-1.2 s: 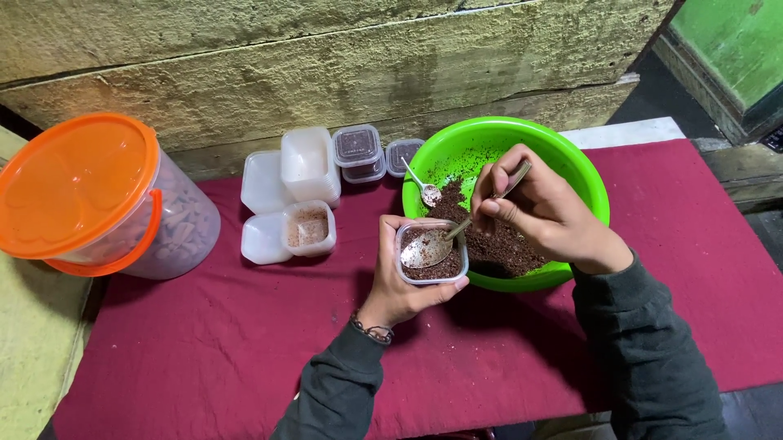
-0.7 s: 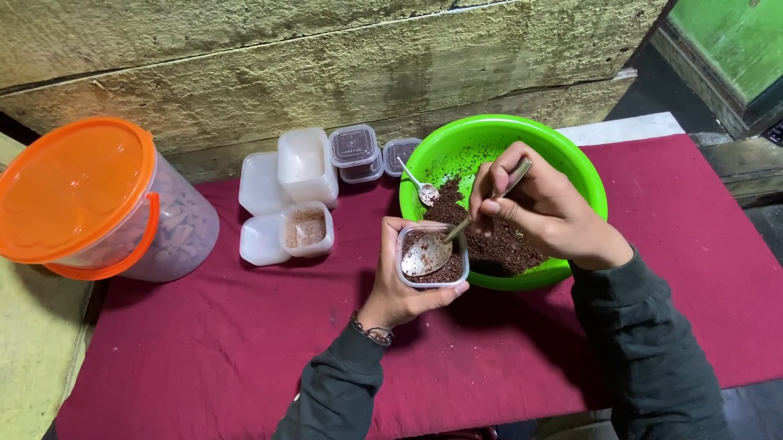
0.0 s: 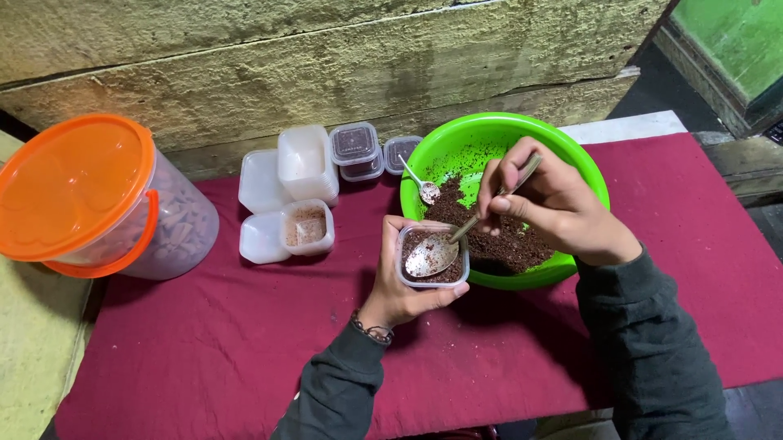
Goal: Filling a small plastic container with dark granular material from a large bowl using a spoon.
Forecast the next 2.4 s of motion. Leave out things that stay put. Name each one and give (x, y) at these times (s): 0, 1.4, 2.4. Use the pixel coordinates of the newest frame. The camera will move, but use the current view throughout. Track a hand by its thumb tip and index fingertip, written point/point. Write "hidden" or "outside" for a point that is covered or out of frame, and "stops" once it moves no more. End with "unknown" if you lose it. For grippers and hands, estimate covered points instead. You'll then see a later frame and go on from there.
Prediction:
small clear plastic container of dark granules: (432, 255) (426, 253) (417, 247)
left hand: (463, 301)/(422, 235) (462, 295)/(417, 234) (452, 280)/(406, 229)
right hand: (495, 202)/(506, 191) (482, 211)/(494, 205) (489, 197)/(509, 187)

